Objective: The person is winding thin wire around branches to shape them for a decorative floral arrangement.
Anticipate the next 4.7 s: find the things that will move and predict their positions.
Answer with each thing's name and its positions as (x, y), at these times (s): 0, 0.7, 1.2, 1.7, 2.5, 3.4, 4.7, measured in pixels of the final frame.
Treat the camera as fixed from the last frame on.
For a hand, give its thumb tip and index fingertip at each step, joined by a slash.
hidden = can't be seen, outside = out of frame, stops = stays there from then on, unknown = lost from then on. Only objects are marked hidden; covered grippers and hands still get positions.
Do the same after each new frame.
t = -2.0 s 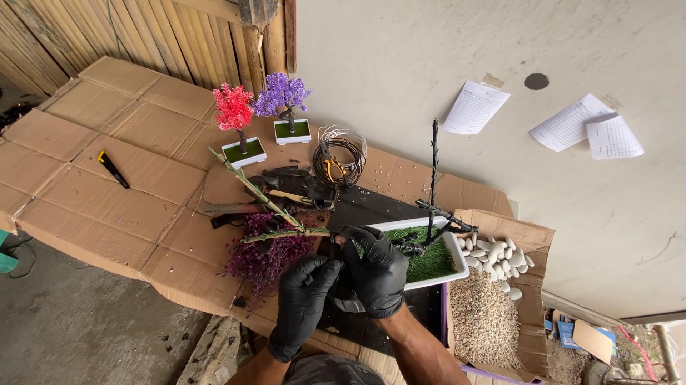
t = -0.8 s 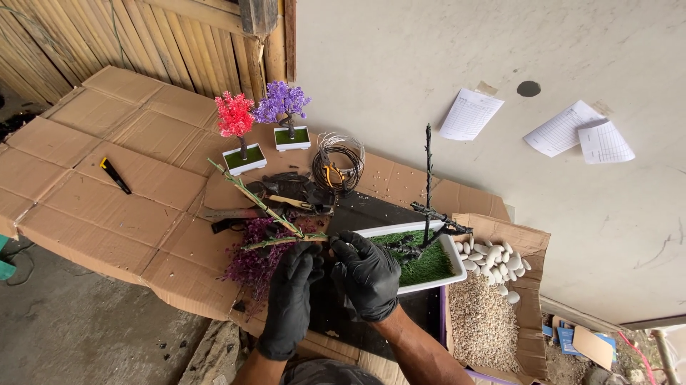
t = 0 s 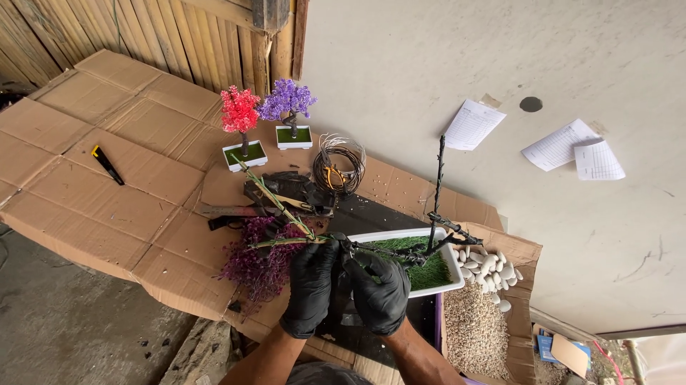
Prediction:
black plastic wrapping strip: (339, 280) (340, 296) (339, 297) (350, 290) (337, 238) (344, 254) (322, 276)
left hand: (334, 249)/(340, 238) (332, 249)/(339, 239) (341, 247)/(345, 241) (350, 244)/(344, 236) (339, 250)/(334, 235) (334, 255)/(338, 244) (308, 314)/(303, 299)
right hand: (353, 264)/(351, 262) (353, 271)/(343, 267) (355, 272)/(344, 267) (352, 255)/(346, 256) (330, 222)/(327, 213) (361, 215)/(353, 205) (343, 267)/(346, 262)

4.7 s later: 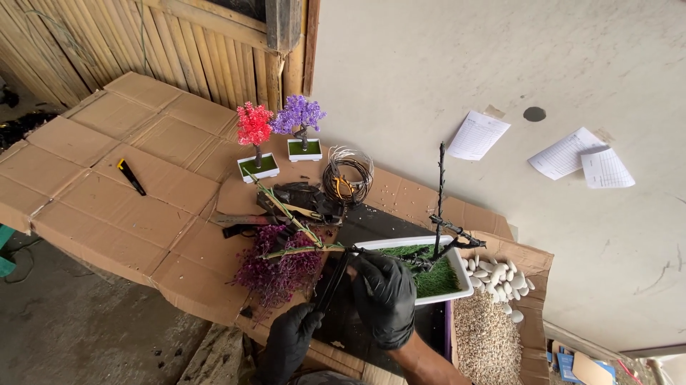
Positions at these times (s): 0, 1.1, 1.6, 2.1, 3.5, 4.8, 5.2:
black plastic wrapping strip: (333, 281) (351, 270) (351, 270) (345, 277) (354, 310) (337, 269) (345, 244)
left hand: (319, 321)/(315, 306) (344, 259)/(346, 249) (345, 252)/(348, 242) (350, 261)/(350, 249) (347, 278)/(350, 273) (341, 256)/(346, 242) (341, 252)/(346, 247)
right hand: (353, 269)/(356, 264) (344, 287)/(343, 288) (344, 286)/(345, 296) (338, 292)/(343, 305) (359, 259)/(358, 253) (358, 245)/(355, 241) (352, 220)/(345, 217)

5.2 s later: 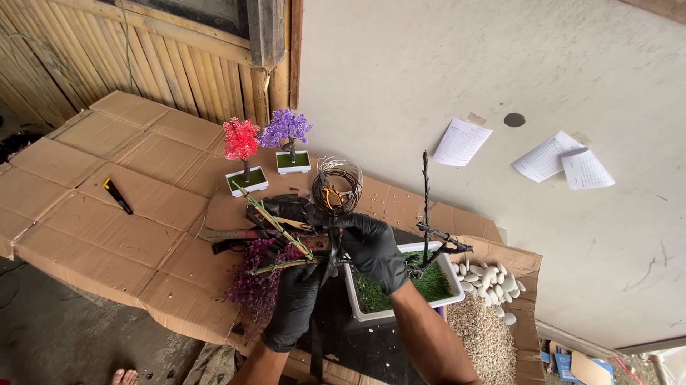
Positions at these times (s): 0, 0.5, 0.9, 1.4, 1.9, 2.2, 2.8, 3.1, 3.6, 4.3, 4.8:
black plastic wrapping strip: (331, 255) (328, 266) (324, 259) (325, 256) (322, 295) (318, 290) (331, 273) (332, 277) (332, 276) (331, 279) (334, 283)
left hand: (329, 262)/(334, 257) (333, 266)/(328, 250) (329, 256)/(324, 240) (323, 271)/(322, 254) (310, 290)/(311, 278) (309, 309)/(311, 301) (294, 350)/(285, 318) (290, 297)/(283, 271) (325, 269)/(330, 257) (325, 267)/(332, 255) (311, 288)/(311, 271)
right hand: (337, 229)/(330, 227) (334, 226)/(330, 227) (326, 233)/(324, 229) (327, 222)/(327, 217) (358, 283)/(355, 280) (340, 287)/(336, 278) (324, 283)/(325, 277) (323, 285)/(323, 293) (318, 286)/(319, 295) (320, 294)/(325, 310) (327, 296)/(327, 307)

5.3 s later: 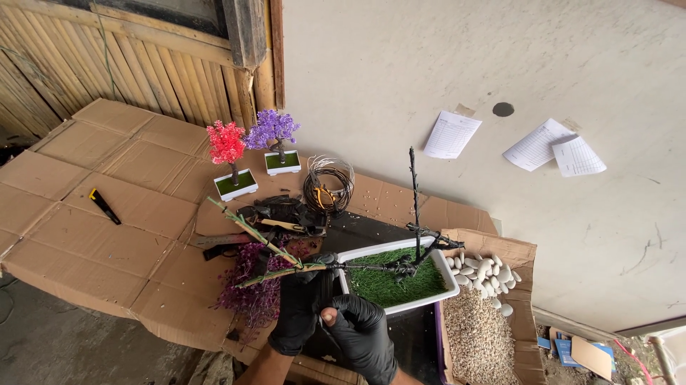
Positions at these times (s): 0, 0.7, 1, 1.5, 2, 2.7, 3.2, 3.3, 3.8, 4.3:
black plastic wrapping strip: (328, 289) (336, 267) (334, 258) (340, 270) (337, 301) (324, 304) (322, 283) (323, 271) (323, 249) (323, 233)
left hand: (314, 282)/(320, 259) (337, 271)/(328, 250) (340, 271)/(335, 253) (322, 272)/(325, 259) (324, 273)/(317, 255) (320, 273)/(327, 259) (321, 271)/(317, 252) (323, 272)/(315, 249) (335, 265)/(323, 257) (328, 263)/(327, 269)
right hand: (325, 310)/(325, 319) (348, 253)/(341, 260) (342, 244)/(344, 266) (352, 274)/(344, 287) (348, 333)/(342, 330) (320, 339)/(323, 349) (328, 278)/(327, 304) (328, 251)/(329, 287) (316, 217)/(313, 212) (329, 195)/(324, 166)

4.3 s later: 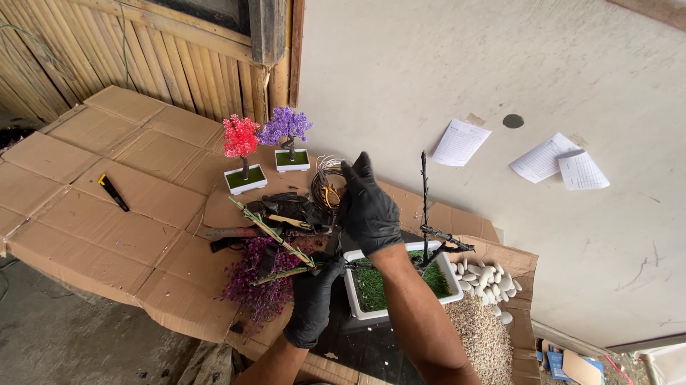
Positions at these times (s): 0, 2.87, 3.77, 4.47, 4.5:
black plastic wrapping strip: (338, 230) (335, 279) (330, 280) (319, 284) (316, 290)
left hand: (340, 260)/(339, 266) (330, 267)/(324, 257) (321, 268)/(328, 256) (289, 347)/(308, 314) (285, 349)/(305, 314)
right hand: (346, 194)/(343, 164) (350, 270)/(352, 265) (347, 264)/(343, 254) (336, 263)/(344, 253) (337, 267)/(349, 254)

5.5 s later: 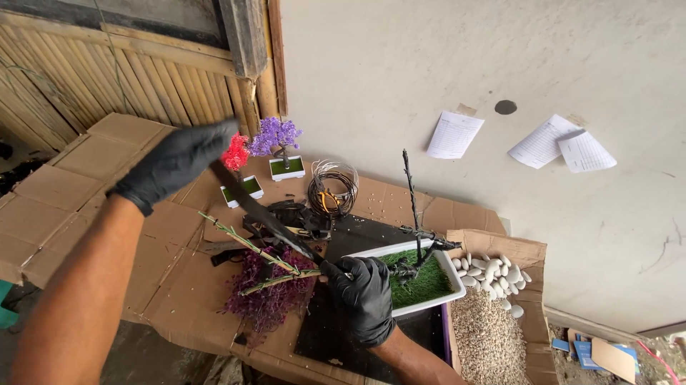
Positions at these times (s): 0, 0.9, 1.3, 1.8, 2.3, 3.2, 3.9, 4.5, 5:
black plastic wrapping strip: (263, 214) (301, 235) (304, 241) (323, 260) (328, 287) (308, 318) (307, 294) (322, 290) (326, 304)
left hand: (223, 138)/(235, 125) (321, 284)/(316, 251) (324, 277)/(325, 266) (328, 272)/(326, 259) (327, 285)/(330, 277) (308, 289)/(313, 279) (316, 280)/(313, 266) (316, 279)/(310, 261) (315, 285)/(303, 268)
right hand: (325, 269)/(328, 259) (322, 273)/(324, 262) (328, 272)/(326, 261) (330, 271)/(329, 257) (333, 271)/(336, 255) (317, 286)/(315, 289) (304, 290)/(300, 286) (300, 252)/(289, 254) (316, 243)/(310, 245)

